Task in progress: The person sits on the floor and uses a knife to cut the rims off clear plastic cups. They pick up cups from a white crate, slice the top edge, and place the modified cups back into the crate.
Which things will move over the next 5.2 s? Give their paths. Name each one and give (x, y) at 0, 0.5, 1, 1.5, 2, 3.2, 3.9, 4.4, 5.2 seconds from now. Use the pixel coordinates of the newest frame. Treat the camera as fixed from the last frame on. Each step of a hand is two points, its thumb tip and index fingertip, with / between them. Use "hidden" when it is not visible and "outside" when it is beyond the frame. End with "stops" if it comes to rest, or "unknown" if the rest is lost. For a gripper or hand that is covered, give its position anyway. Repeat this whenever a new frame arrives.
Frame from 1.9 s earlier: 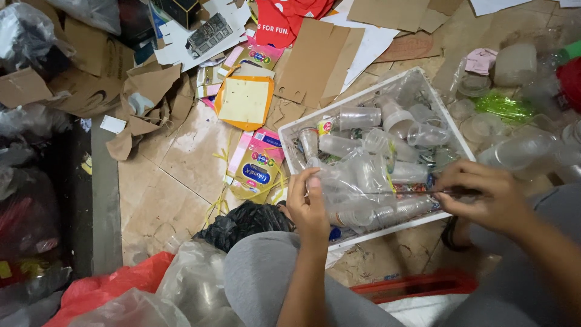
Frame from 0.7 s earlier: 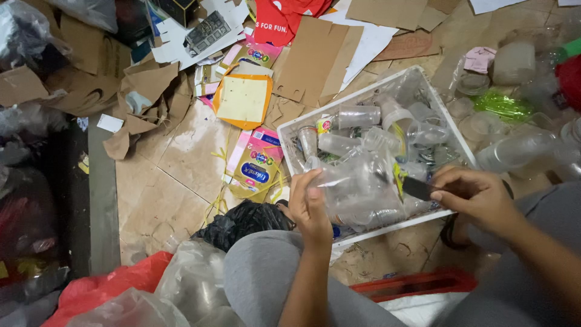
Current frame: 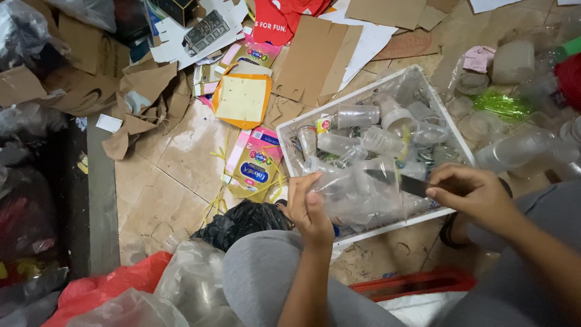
clear plastic cup: (359, 191) (364, 186) (383, 193) (377, 195) (372, 195) (367, 197) (374, 194) (371, 193) (357, 189)
SpongeBob printed cup seal: (399, 182) (400, 173) (420, 189) (415, 192) (404, 195) hidden hidden (416, 180) (396, 168)
left hand: (312, 195)/(323, 174) (324, 189)/(329, 173) (350, 206)/(344, 180) (337, 197)/(339, 177) (336, 197)/(335, 178) (320, 180)/(334, 173) (325, 183)/(340, 175) (320, 185)/(336, 173) (306, 187)/(324, 172)
right hand: (433, 198)/(431, 189) (430, 192)/(429, 185) (429, 201)/(427, 189) (432, 198)/(429, 187) (430, 197)/(426, 187) (426, 204)/(425, 200) (430, 203)/(428, 194) (432, 204)/(429, 196) (439, 198)/(437, 189)

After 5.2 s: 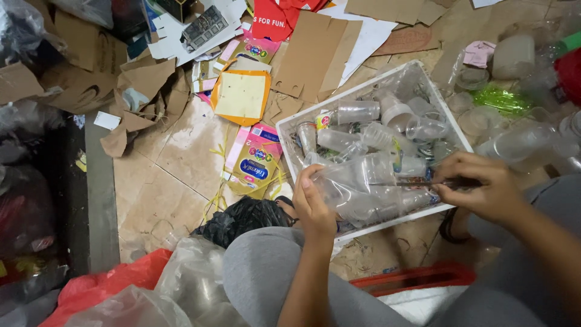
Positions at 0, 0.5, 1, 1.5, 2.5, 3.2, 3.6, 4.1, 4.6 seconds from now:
kitchen knife with dark handle: (422, 184) (417, 184) (444, 148) (450, 144) (428, 160) (428, 158) (425, 158) (450, 140) (434, 153)
clear plastic cup: (357, 184) (351, 183) (349, 175) (382, 183) (381, 200) (379, 192) (372, 174) (382, 167) (379, 180)
SpongeBob printed cup seal: (396, 163) (396, 159) (372, 160) (398, 175) (382, 191) (374, 182) (378, 163) (391, 160) (389, 174)
left hand: (306, 182)/(324, 168) (302, 180)/(321, 165) (305, 175)/(320, 167) (333, 176)/(348, 164) (405, 230)/(365, 169) (396, 216)/(346, 156) (394, 194)/(395, 184) (371, 191)/(380, 188) (382, 194)/(386, 195)
right hand: (439, 193)/(437, 184) (434, 194)/(433, 185) (444, 179)/(438, 164) (427, 176)/(432, 166) (416, 189)/(418, 187) (418, 184)/(421, 184) (414, 183)/(415, 183) (432, 163)/(442, 165) (419, 176)/(414, 172)

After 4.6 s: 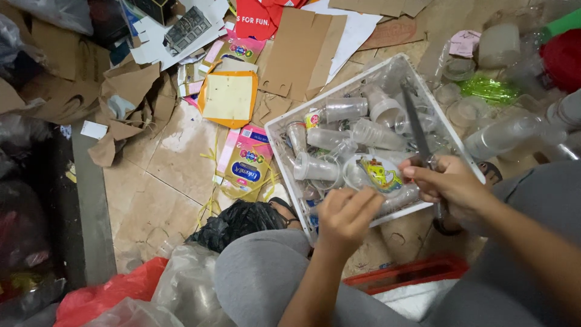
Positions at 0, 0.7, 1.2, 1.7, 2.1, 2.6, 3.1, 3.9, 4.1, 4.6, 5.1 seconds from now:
kitchen knife with dark handle: (424, 150) (417, 159) (403, 178) (400, 184) stops
clear plastic cup: (370, 180) (375, 194) (319, 184) (312, 185) (315, 185) (330, 186) (335, 187) (339, 193) (338, 194) (345, 196) (347, 197)
SpongeBob printed cup seal: (379, 174) (377, 191) (324, 181) (316, 181) (318, 182) (334, 183) (338, 184) (344, 191) (343, 192) (350, 193) (353, 195)
left hand: (373, 194)/(377, 196) (394, 222)/(359, 164) (335, 193)/(308, 165) (329, 193)/(292, 167) (330, 193)/(297, 166) (344, 197)/(315, 165) (345, 200)/(321, 167) (351, 207)/(325, 172) (352, 207)/(324, 172) (358, 209)/(332, 170) (364, 214)/(335, 172)
right hand: (410, 174)/(405, 170) (404, 190)/(400, 178) (426, 183)/(410, 170) (424, 190)/(412, 178) (421, 189)/(410, 175) (417, 194)/(405, 180) (416, 192)/(403, 180) (418, 193)/(405, 180) (419, 191)/(407, 178) (415, 191)/(403, 178) (413, 195)/(402, 181)

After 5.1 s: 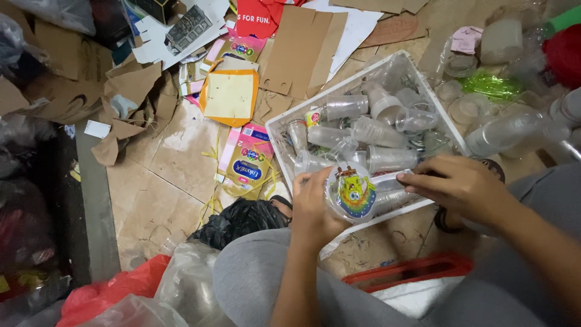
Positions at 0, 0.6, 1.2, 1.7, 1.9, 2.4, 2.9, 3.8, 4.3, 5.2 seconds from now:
kitchen knife with dark handle: (399, 179) (403, 178) (401, 179) (402, 180) (403, 181) (401, 183) (403, 182) (399, 201) (395, 211) (397, 213)
clear plastic cup: (348, 193) (348, 195) (358, 200) (362, 202) (360, 203) (361, 207) (369, 216) (364, 239) (363, 252) (363, 263)
SpongeBob printed cup seal: (353, 192) (354, 194) (365, 199) (367, 201) (366, 202) (368, 205) (379, 214) (370, 239) (367, 252) (382, 259)
left hand: (365, 211)/(335, 168) (360, 214)/(337, 171) (368, 220)/(351, 174) (369, 226)/(353, 175) (367, 227)/(353, 176) (372, 233)/(358, 178) (371, 244)/(368, 187) (347, 267)/(361, 217) (339, 277)/(366, 239) (331, 286)/(363, 257)
right hand: (415, 191)/(404, 177) (418, 188)/(408, 176) (416, 189)/(405, 177) (415, 191)/(404, 180) (418, 189)/(408, 178) (416, 194)/(406, 183) (426, 200)/(403, 187) (420, 207)/(403, 200) (415, 216)/(398, 211) (416, 218)/(398, 213)

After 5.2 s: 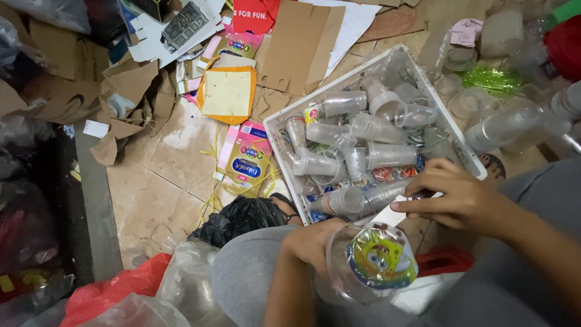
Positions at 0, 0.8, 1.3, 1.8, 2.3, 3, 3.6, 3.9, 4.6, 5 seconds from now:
kitchen knife with dark handle: (396, 211) (400, 187) (413, 151) (416, 153) (442, 134) stops
clear plastic cup: (362, 261) (358, 250) (371, 210) (390, 207) (397, 177) (392, 175) stops
SpongeBob printed cup seal: (381, 257) (368, 174) (315, 137) stops
left hand: (330, 285)/(363, 254) (336, 279)/(373, 237) (372, 244)/(372, 188) (402, 231)/(382, 170) (364, 191)/(353, 166) (364, 190)/(358, 169) (365, 189)/(361, 171) stops
right hand: (415, 215)/(398, 210) (423, 192)/(406, 183) (415, 181)/(412, 165) (416, 191)/(404, 167) (430, 169)/(425, 149) (423, 170)/(421, 146) (418, 166)/(424, 160) stops

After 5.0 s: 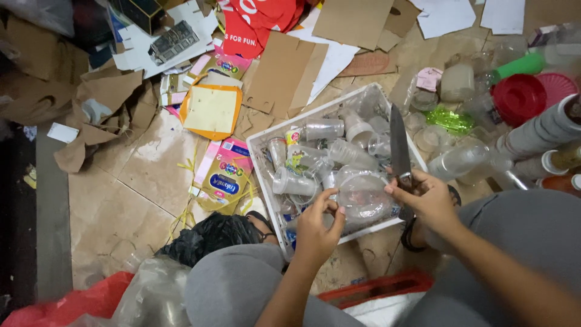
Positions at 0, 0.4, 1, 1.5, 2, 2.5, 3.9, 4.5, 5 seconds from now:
kitchen knife with dark handle: (401, 165) (401, 165) (401, 156) (398, 153) (399, 151) (400, 150) (346, 177) (352, 176) (372, 177)
clear plastic cup: (361, 196) (365, 194) (363, 190) (360, 194) (359, 190) (312, 156) (331, 151) (336, 156) (314, 159)
left hand: (341, 210)/(337, 191) (341, 209)/(338, 191) (345, 206)/(337, 189) (343, 204)/(334, 187) (339, 204)/(330, 186) (298, 183)/(286, 170) (336, 188)/(328, 196) (318, 187)/(315, 180) (292, 184)/(285, 181)
right hand: (384, 190)/(391, 183) (384, 188)/(392, 183) (389, 183)/(389, 168) (385, 182)/(384, 165) (387, 180)/(384, 159) (410, 158)/(388, 157) (356, 179)/(351, 194) (360, 183)/(357, 194) (361, 203)/(365, 191)

